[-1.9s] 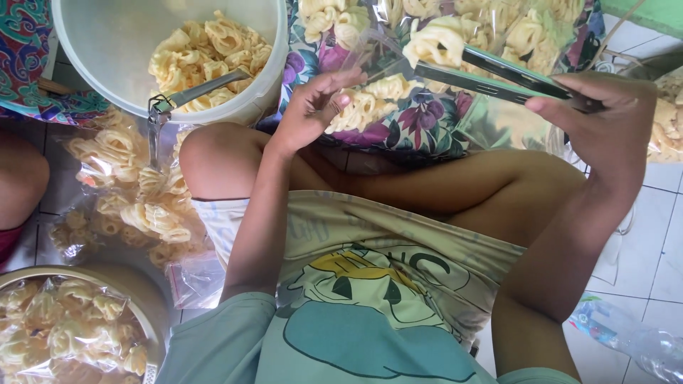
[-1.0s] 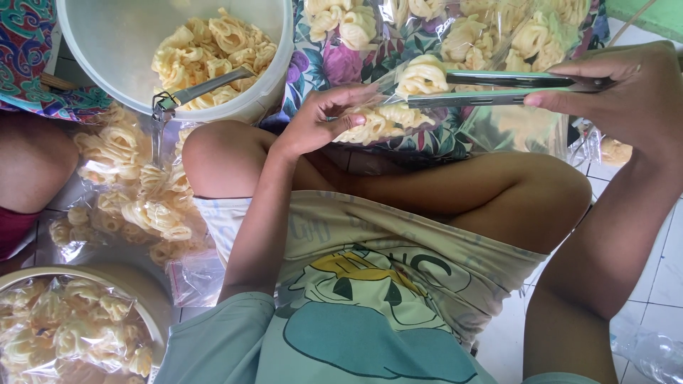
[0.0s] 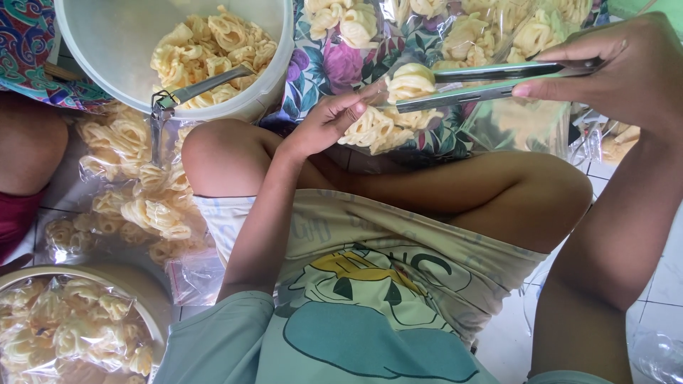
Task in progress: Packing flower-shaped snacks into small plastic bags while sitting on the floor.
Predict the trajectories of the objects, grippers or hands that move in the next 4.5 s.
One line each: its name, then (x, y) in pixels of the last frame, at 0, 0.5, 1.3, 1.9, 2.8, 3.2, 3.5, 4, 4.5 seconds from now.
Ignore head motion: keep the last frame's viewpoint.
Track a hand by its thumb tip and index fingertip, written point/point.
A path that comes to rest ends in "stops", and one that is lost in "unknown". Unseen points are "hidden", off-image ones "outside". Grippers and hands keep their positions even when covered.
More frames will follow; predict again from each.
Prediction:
metal tongs with green tab: (496, 81) (527, 61) (507, 55) (468, 146) (346, 177) (343, 172) (359, 169) (427, 152) (395, 112)
flower-shaped snack: (411, 83) (410, 88) (370, 86) (340, 59) (368, 97) (348, 72) (342, 65) (311, 48) (341, 59)
small clear bag of snacks: (386, 119) (389, 114) (382, 112) (359, 83) (380, 115) (371, 89) (365, 83) (338, 66) (366, 74)
left hand: (366, 110)/(383, 85) (355, 100)/(376, 72) (374, 109)/(378, 74) (336, 71)/(324, 45) (369, 95)/(374, 87) (350, 73)/(351, 60) (343, 67)/(345, 53) (309, 53)/(311, 43) (342, 63)/(340, 50)
right hand: (517, 93)/(528, 65) (564, 67)/(581, 49) (532, 70)/(554, 66) (484, 173)/(482, 153) (420, 85)/(423, 83) (345, 199)/(350, 182) (361, 201)/(379, 195) (436, 155)/(438, 159) (420, 112)/(419, 82)

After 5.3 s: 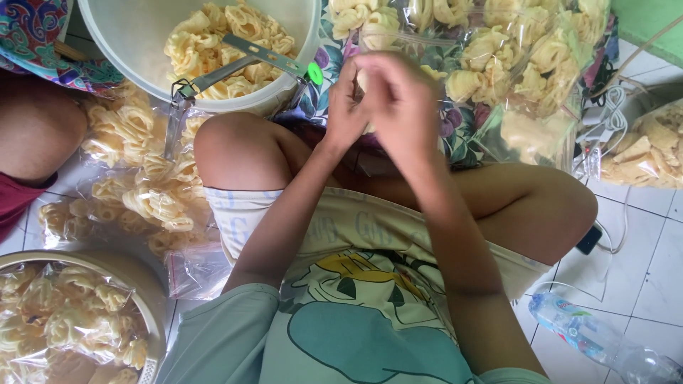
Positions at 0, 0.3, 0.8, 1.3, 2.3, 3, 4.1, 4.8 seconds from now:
small clear bag of snacks: (368, 91) (412, 109) (413, 120) (406, 134) (409, 138) (419, 161) (419, 232) (441, 123)
left hand: (381, 74)/(379, 61) (397, 89)/(404, 69) (398, 85)/(409, 72) (406, 104)/(411, 91) (417, 109)/(424, 105) (424, 132)/(433, 126) (442, 188)/(453, 183) (433, 76)/(441, 75)
right hand: (369, 66)/(363, 60) (452, 88)/(456, 82) (446, 97)/(441, 90) (410, 99)/(411, 94) (418, 106)/(421, 96) (441, 121)/(446, 120) (462, 187)/(459, 189) (545, 93)/(541, 95)

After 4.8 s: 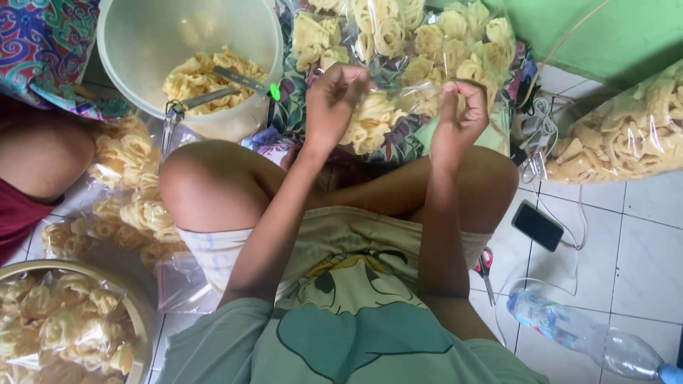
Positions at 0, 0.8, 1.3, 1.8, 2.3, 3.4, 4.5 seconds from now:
small clear bag of snacks: (379, 115) (358, 78) (371, 87) (375, 99) (393, 127) (390, 143) (388, 136)
thin adhesive backing strip: (416, 87) (426, 113) hidden hidden hidden hidden hidden
left hand: (365, 78)/(371, 77) (317, 56)/(320, 51) (334, 63)/(338, 60) (342, 68)/(346, 66) (392, 107)/(380, 76) (377, 114)/(373, 123) (377, 113)/(372, 90)
right hand: (452, 86)/(450, 88) (435, 127)/(435, 125) (375, 164)/(386, 164) (423, 121)/(424, 112) (431, 111)/(430, 101) (431, 137)/(433, 131) (436, 132)/(422, 132)

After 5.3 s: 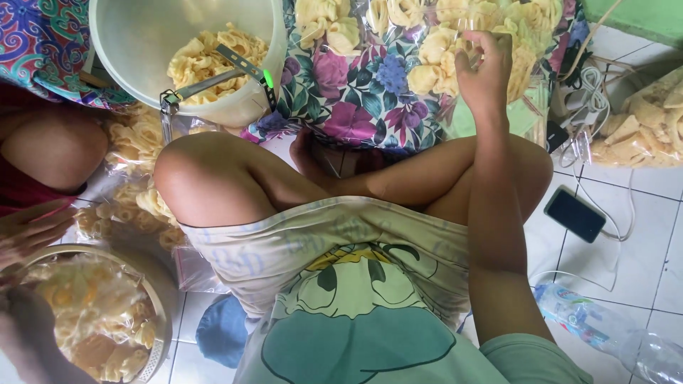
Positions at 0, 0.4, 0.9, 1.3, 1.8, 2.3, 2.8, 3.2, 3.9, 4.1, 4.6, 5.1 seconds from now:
small clear bag of snacks: (69, 293) (51, 288) (55, 298) (56, 291) (54, 292) (93, 295) stops
small clear bag of snacks: (510, 59) (510, 59) (510, 59) (510, 59) (510, 59) (515, 46) (412, 79) (385, 91) (380, 114) stops
left hand: (20, 291)/(22, 279) (50, 307)/(42, 309) (13, 328)/(15, 315) (49, 321)/(42, 312) (41, 322)/(44, 312) (25, 236)/(51, 225) (405, 55)/(390, 11) (377, 52)/(380, 66) (390, 77)/(398, 75) (390, 76)/(398, 77) stops
right hand: (462, 53)/(462, 35) (461, 61)/(462, 45) (465, 64)/(466, 47) (466, 67)/(469, 49) (475, 61)/(475, 46) (480, 54)/(493, 43) (442, 68)/(453, 51) (433, 68)/(445, 51) (399, 71)/(396, 67) (405, 77)/(403, 77) (405, 74)/(400, 71) (401, 77)/(399, 69)

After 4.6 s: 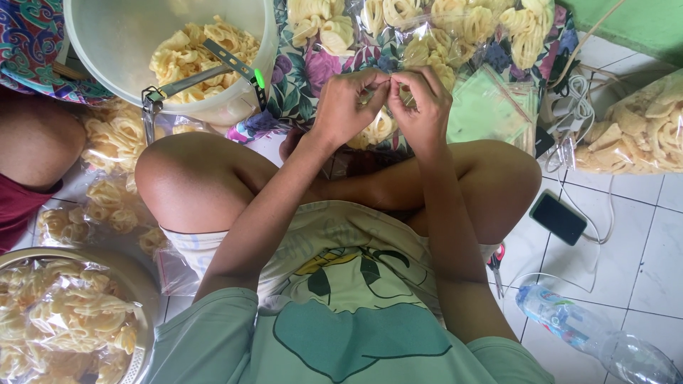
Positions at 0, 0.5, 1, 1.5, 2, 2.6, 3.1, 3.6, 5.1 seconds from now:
small clear bag of snacks: (376, 123) (376, 120) (374, 121) (365, 91) (363, 86) (375, 95) (375, 96) (395, 97) (383, 98)
thin adhesive backing strip: hidden hidden (408, 98) (463, 64) hidden hidden hidden hidden hidden
left hand: (381, 85)/(392, 85) (380, 84)/(388, 85) (373, 85)/(386, 91) (328, 35)/(336, 34) (319, 28)/(325, 24) (349, 42)/(352, 45) (341, 41)/(347, 46) (386, 79)/(381, 60) (339, 42)/(345, 45)
right hand: (398, 79)/(393, 77) (394, 82)/(392, 74) (408, 82)/(403, 83) (535, 71)/(528, 72) (416, 136)/(431, 150) (416, 78)/(420, 48) (415, 78)/(417, 53) (443, 62)/(422, 59) (431, 73)/(433, 54)

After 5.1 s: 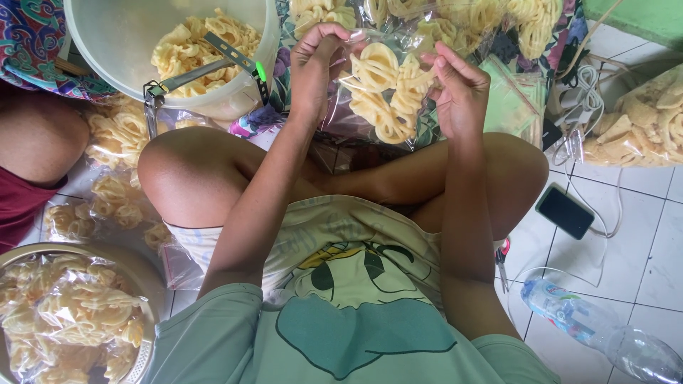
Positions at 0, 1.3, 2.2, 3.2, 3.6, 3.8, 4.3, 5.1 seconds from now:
small clear bag of snacks: (386, 91) (384, 104) (387, 111) (379, 124) (334, 127) (226, 201) (76, 304) (76, 304)
small clear bag of snacks: (438, 41) (438, 41) (438, 41) (438, 41) (438, 41) (438, 41) (444, 51) (451, 67)
left hand: (341, 34)/(347, 36) (349, 52)/(355, 52) (334, 50)/(341, 79) (382, 106)/(379, 110) (314, 109)/(304, 132) unknown
right hand: (436, 65)/(438, 45) (439, 75)/(427, 83) (429, 74)/(430, 78) (395, 96)/(409, 60) (441, 66)/(431, 63) (419, 76)/(440, 50) (422, 73)/(455, 37) (434, 83)/(424, 59)

